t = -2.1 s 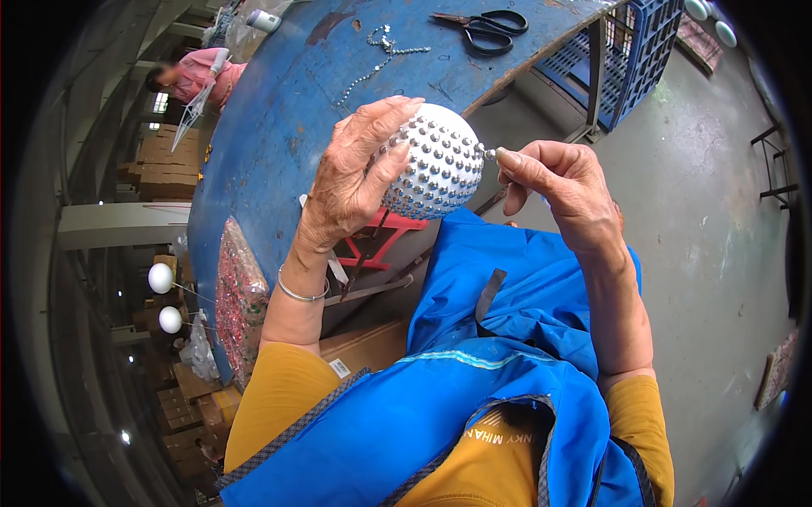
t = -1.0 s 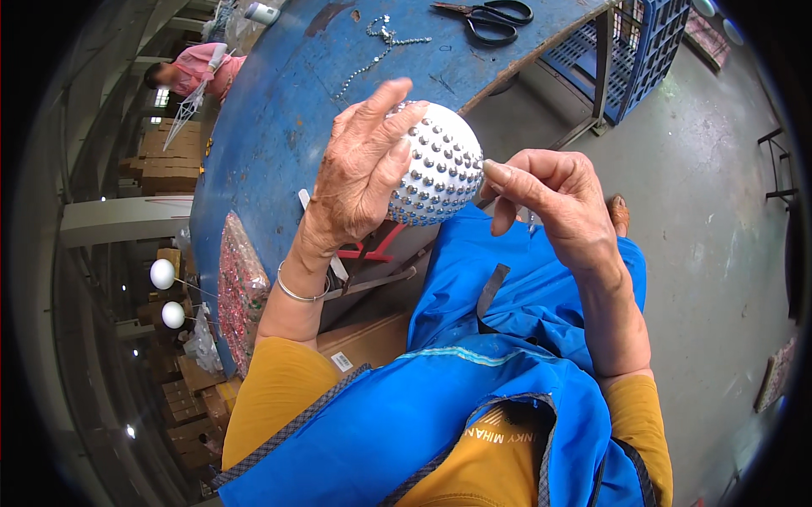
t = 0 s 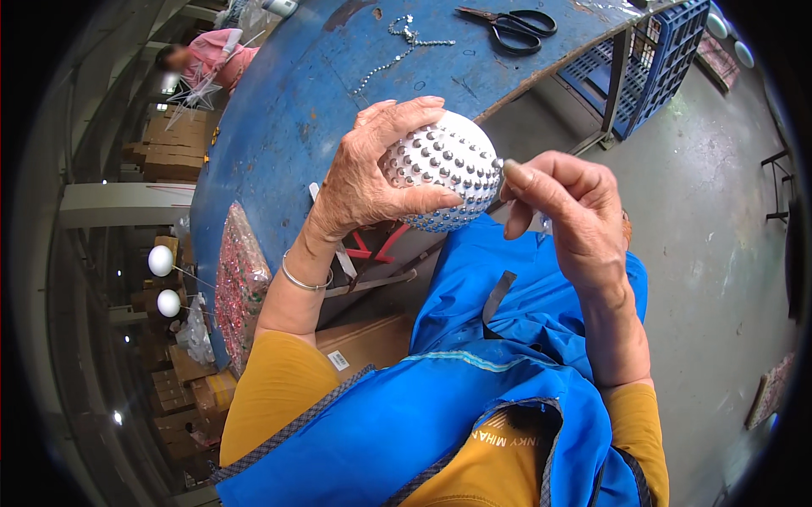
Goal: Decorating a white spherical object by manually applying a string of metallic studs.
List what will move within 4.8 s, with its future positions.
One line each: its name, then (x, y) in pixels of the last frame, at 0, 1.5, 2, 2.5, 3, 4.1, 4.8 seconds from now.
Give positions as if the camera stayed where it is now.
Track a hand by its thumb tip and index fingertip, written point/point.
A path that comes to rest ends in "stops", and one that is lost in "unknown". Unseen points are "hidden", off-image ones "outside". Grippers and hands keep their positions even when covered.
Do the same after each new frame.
white ball with silver studs: (439, 171) (422, 183) (422, 186) (419, 185) (419, 184) (420, 191) (422, 194)
string of metallic studs: (500, 165) (457, 191) (469, 194) (468, 193) (471, 186) (469, 178) (457, 179)
left hand: (450, 206)/(442, 112) (434, 211)/(425, 145) (415, 184)/(416, 139) (437, 208)/(422, 137) (426, 204)/(422, 150) (426, 201)/(423, 146) (428, 206)/(436, 151)
right hand: (517, 167)/(504, 190) (468, 201)/(462, 224) (477, 198)/(470, 220) (472, 198)/(470, 220) (476, 198)/(478, 218) (469, 183)/(470, 205) (464, 185)/(465, 204)

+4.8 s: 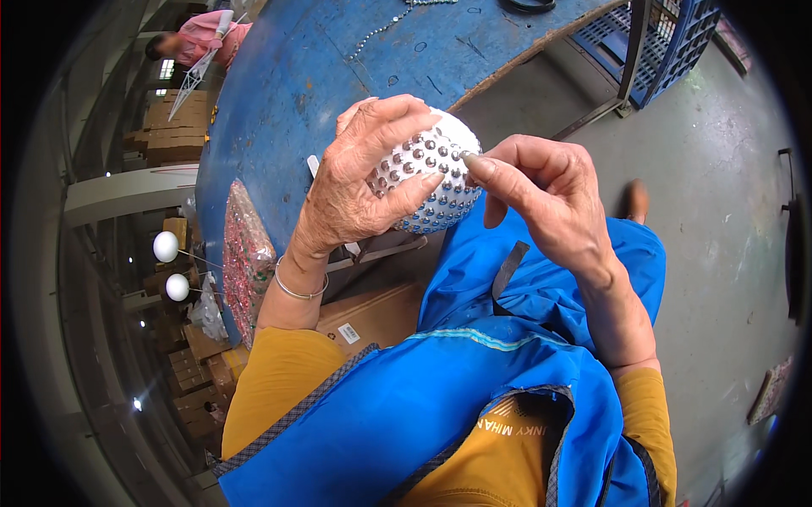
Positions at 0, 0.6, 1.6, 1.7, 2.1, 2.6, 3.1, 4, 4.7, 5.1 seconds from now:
string of metallic studs: (463, 155) (469, 162) (470, 166) (470, 164) (462, 161) (461, 161) (454, 157) (450, 145) stops
left hand: (430, 184)/(438, 121) (420, 181)/(433, 126) (415, 176)/(434, 120) (422, 180)/(436, 124) (409, 186)/(433, 133) (407, 186)/(430, 134) (410, 186)/(419, 130) (412, 178)/(415, 133) (424, 192)/(423, 131) (407, 184)/(423, 134)
right hand: (472, 162)/(473, 183) (481, 160)/(484, 182) (475, 166)/(472, 192) (476, 165)/(473, 191) (471, 166)/(471, 188) (467, 164)/(468, 181) (459, 157)/(461, 169) (460, 154)/(461, 147) (480, 163)/(457, 134) (480, 160)/(449, 133)

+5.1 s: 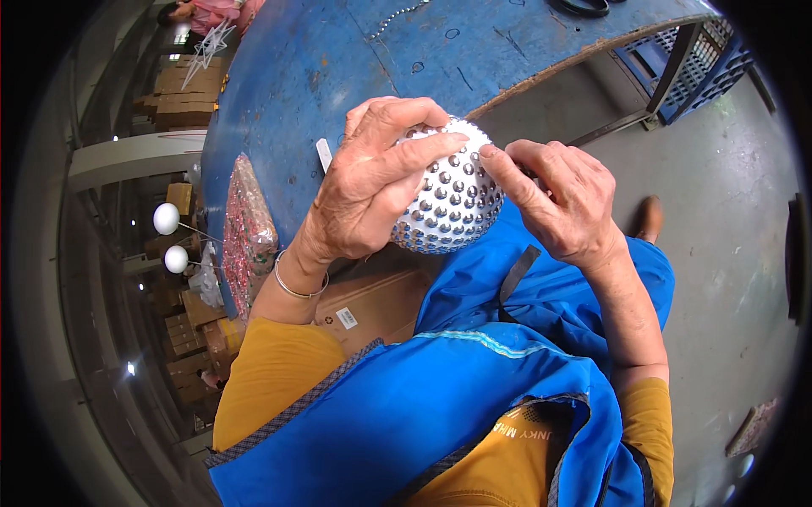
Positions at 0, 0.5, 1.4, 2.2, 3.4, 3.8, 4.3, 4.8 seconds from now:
string of metallic studs: (483, 155) (472, 147) (490, 161) (479, 151) (500, 153) (483, 155) (503, 144) (475, 146)
left hand: (428, 197)/(453, 143) (421, 208)/(458, 148) (421, 209)/(465, 153) (428, 206)/(461, 152) (423, 201)/(460, 166) (415, 202)/(451, 158) (429, 228)/(458, 163) (461, 222)/(462, 139)
right hand: (511, 176)/(484, 146) (507, 173)/(477, 143) (503, 164)/(498, 154) (494, 152)/(498, 151) (500, 164)/(494, 154) (495, 164)/(491, 150) (487, 154)/(483, 141) (498, 155)/(488, 144)

